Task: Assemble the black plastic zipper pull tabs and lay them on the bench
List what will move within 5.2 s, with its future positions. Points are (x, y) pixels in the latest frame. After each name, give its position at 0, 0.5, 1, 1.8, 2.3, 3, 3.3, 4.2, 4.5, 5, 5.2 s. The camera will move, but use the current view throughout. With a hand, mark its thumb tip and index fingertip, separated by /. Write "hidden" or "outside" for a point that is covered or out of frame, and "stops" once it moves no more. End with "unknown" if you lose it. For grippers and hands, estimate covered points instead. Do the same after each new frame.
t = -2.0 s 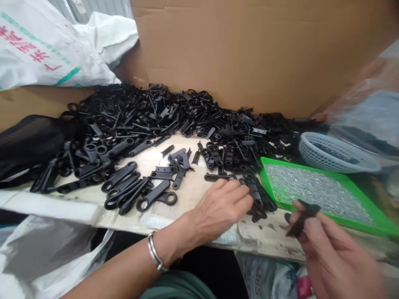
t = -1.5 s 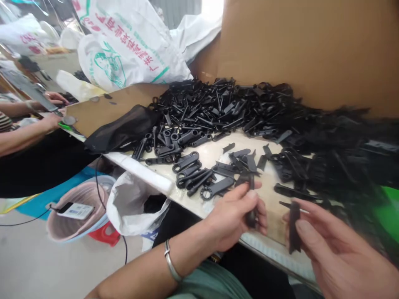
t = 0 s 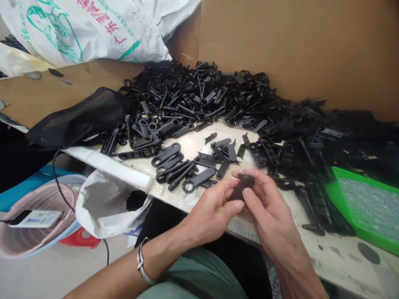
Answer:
black plastic pull tab body with ring: (239, 193) (232, 198) (239, 197) (237, 184) (252, 202) (227, 191) (224, 196) (221, 187) stops
flat black plastic cover strip: (242, 189) (234, 195) (241, 196) (237, 182) (252, 200) (224, 192) (222, 197) hidden hidden hidden hidden
black plastic pull tab body with ring: (277, 182) (277, 182) (277, 182) (277, 182) (277, 182) (277, 182) (270, 178) (217, 200) (227, 203) (230, 203) (229, 199)
flat black plastic cover strip: hidden hidden hidden hidden hidden hidden hidden (234, 162) (230, 197) stops
left hand: (249, 203)/(255, 183) (237, 206)/(249, 190) (243, 204)/(253, 193) (239, 190)/(236, 171) (244, 209)/(258, 200) (207, 200)/(229, 189) (213, 198)/(225, 191) (217, 187)/(228, 194) (230, 190)/(244, 192) (233, 199)/(249, 194) (241, 216)/(253, 195)
right hand: (245, 187)/(244, 171) (234, 192)/(233, 182) (252, 191)/(250, 183) (242, 196)/(238, 192) (247, 201)/(250, 195) (278, 195)/(274, 183) (285, 182)/(280, 180) (237, 170)/(229, 168) (235, 199)/(229, 180) (231, 203)/(225, 183) (229, 205)/(220, 188)

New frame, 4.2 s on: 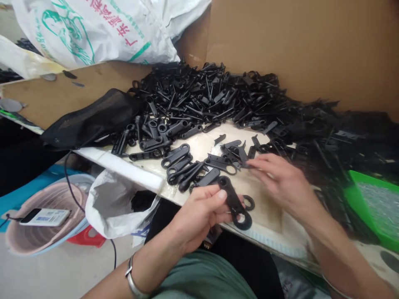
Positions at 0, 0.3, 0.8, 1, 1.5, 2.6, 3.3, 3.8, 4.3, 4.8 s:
black plastic pull tab body with ring: (234, 203) (245, 207) (247, 207) (247, 203) (233, 199) (227, 199) (219, 201) stops
flat black plastic cover strip: (247, 164) (247, 200) (248, 200) (248, 199) (233, 201) hidden hidden hidden hidden hidden
flat black plastic cover strip: hidden hidden hidden hidden hidden hidden (241, 144) (320, 168) outside outside
black plastic pull tab body with ring: hidden hidden hidden hidden hidden hidden hidden hidden (352, 217) (344, 190)
left hand: (234, 190)/(245, 197) (248, 194)/(262, 196) (251, 203)/(268, 198) (261, 221)/(273, 200) (247, 222)/(258, 227) (224, 202)/(233, 193) (232, 203)/(235, 199) (242, 203)/(244, 198) (349, 200)/(333, 205) (352, 194)/(345, 177)
right hand: (251, 172)/(242, 170) (253, 203)/(245, 183) (247, 207)/(238, 185) (245, 208)/(234, 191) (257, 206)/(243, 203) (255, 179)/(253, 185) (242, 142)/(242, 140) (319, 175)/(314, 161) outside outside

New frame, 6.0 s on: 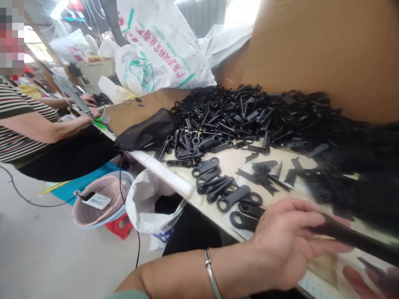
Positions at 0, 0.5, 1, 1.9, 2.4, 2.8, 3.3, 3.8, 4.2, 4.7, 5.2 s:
flat black plastic cover strip: hidden hidden (356, 243) (325, 219) (337, 239) (355, 248) (367, 251) (361, 251) (362, 265) (340, 230) (329, 214)
black plastic pull tab body with ring: (349, 236) (335, 250) (320, 231) (323, 224) (334, 241) (352, 249) (363, 253) (359, 253) (358, 266) (340, 232) (331, 219)
left hand: (332, 225)/(325, 217) (360, 267)/(343, 228) (351, 237)/(336, 218) (342, 241)/(354, 220) (344, 255)/(375, 240) (358, 262)/(385, 262) (355, 260)/(380, 278) (355, 266)/(375, 275) (359, 278)/(379, 298) (360, 251)/(355, 261) (352, 219)/(351, 210)

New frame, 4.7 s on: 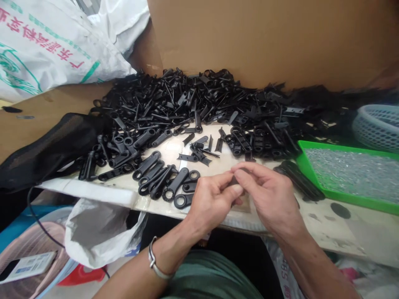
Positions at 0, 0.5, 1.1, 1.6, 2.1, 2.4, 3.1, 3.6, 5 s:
flat black plastic cover strip: (236, 179) (226, 171) (247, 194) (241, 190) (242, 197) (242, 196) (239, 188) (254, 205) (254, 199)
black plastic pull tab body with ring: (236, 180) (228, 174) (247, 197) (241, 192) (242, 198) (243, 199) (241, 191) (254, 206) (254, 201)
left hand: (246, 188)/(246, 196) (233, 169)/(237, 162) (247, 203)/(253, 199) (240, 198)/(242, 204) (245, 206)/(247, 212) (250, 205)/(246, 217) (242, 200)/(244, 212) (250, 219)/(253, 228) (242, 217)/(252, 217)
right hand: (232, 169)/(230, 171) (233, 186)/(234, 180) (241, 196)/(245, 194) (236, 191)/(237, 187) (238, 196)/(241, 199) (254, 189)/(244, 198) (250, 190)/(241, 173) (238, 209)/(244, 204) (241, 200)/(241, 196)

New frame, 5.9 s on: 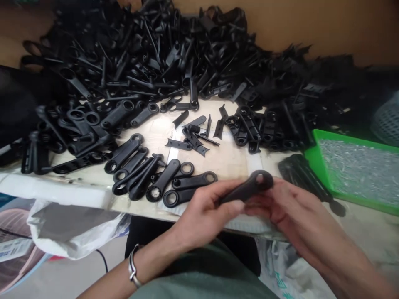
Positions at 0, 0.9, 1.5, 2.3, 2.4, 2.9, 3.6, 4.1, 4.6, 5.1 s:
black plastic pull tab body with ring: (246, 189) (155, 162) (155, 170) stops
black plastic pull tab body with ring: hidden (323, 192) (211, 204) (199, 199) (199, 201) (198, 196) (195, 192) (196, 185) (204, 190) (209, 184)
flat black plastic cover strip: hidden hidden hidden (225, 161) (233, 171) (228, 170) (209, 181) (200, 179) (207, 182) (211, 180)
left hand: (248, 206)/(252, 184) (149, 178)/(159, 163) (181, 185)/(200, 190) (201, 201)/(215, 196) (205, 204)/(218, 200) (200, 193)/(214, 189) (206, 198)/(216, 170) (207, 199)/(219, 184) (207, 201)/(223, 178) (204, 200)/(223, 187)
right hand: (268, 184)/(250, 187) (314, 192)/(314, 185) (238, 202)/(222, 203) (240, 163)/(231, 162) (245, 168)/(237, 167) (229, 174)/(228, 173) (212, 179)/(212, 173) (210, 187)/(206, 179) (207, 170)/(202, 153) (208, 177)/(205, 162)

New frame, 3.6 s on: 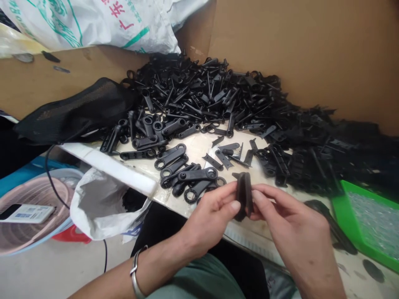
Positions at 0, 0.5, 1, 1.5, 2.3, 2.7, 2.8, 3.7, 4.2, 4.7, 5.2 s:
black plastic pull tab body with ring: (240, 198) (239, 194) (244, 199) (248, 196) (238, 187) (261, 210) (262, 212) (259, 205) (264, 204) (258, 200) (230, 195)
flat black plastic cover strip: (247, 194) (243, 189) (249, 194) (252, 193) (243, 179) (266, 208) (267, 210) (263, 202) (267, 200) (261, 197) hidden
flat black plastic cover strip: hidden hidden hidden hidden hidden hidden hidden (241, 161) (241, 161) (241, 161) (258, 169)
left hand: (255, 202)/(259, 185) (251, 205)/(260, 197) (249, 208)/(264, 193) (245, 207)/(262, 201) (255, 189)/(253, 176) (256, 214)/(259, 202) (256, 217)/(260, 216) (258, 211)/(267, 214) (255, 208)/(269, 204) (239, 207)/(255, 197) (224, 199)/(239, 197)
right hand: (253, 192)/(249, 188) (255, 197)/(245, 191) (253, 183)/(244, 170) (251, 189)/(245, 178) (250, 196)/(253, 180) (266, 212)/(264, 208) (269, 213)/(267, 208) (254, 204)/(256, 203) (255, 200)/(256, 198) (265, 201)/(257, 191) (269, 173)/(265, 174)

